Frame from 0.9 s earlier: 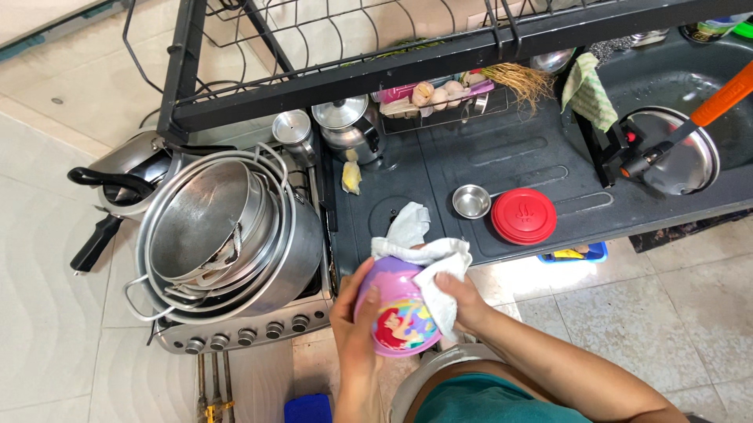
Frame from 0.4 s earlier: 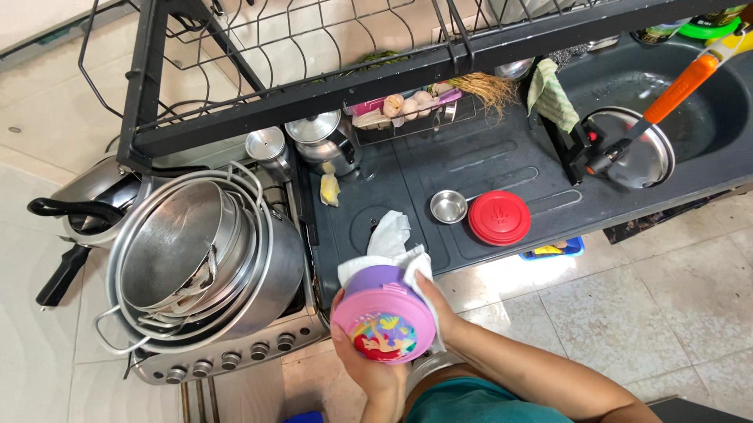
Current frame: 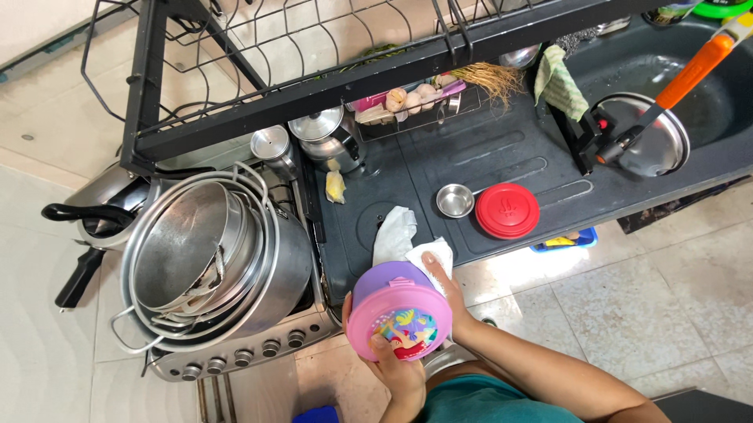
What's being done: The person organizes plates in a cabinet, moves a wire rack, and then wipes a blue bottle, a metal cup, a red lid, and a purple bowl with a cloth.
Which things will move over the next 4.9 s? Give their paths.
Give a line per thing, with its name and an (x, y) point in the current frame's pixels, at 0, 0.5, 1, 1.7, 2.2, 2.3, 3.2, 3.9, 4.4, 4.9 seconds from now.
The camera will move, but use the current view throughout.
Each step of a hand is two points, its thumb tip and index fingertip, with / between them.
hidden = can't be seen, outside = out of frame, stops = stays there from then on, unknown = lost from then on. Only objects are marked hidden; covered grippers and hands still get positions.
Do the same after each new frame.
purple bowl with pink cartoon lid: (398, 313) (380, 275) (389, 290) (400, 284) (442, 254) (460, 244) (516, 197) stops
white cloth: (424, 255) (420, 303) (405, 261) (435, 262) (478, 264) (493, 262) (497, 280) (494, 278) (469, 271) (381, 266)
left hand: (376, 337)/(350, 300) (351, 296)/(340, 265) (374, 289)/(370, 266) (367, 294)/(367, 271) (399, 257)/(404, 235) (416, 241)/(421, 224) (483, 187)/(487, 192) (466, 244)/(470, 233) (473, 305)/(461, 278) (350, 283)/(342, 264)
right hand: (427, 255)/(413, 267) (426, 301)/(426, 273) (414, 273)/(391, 229) (434, 254)/(427, 252) (477, 251)/(470, 243) (494, 243)/(489, 233) (559, 255)/(555, 254) (558, 247)/(559, 243) (525, 244)/(515, 237) (450, 287)/(444, 276)

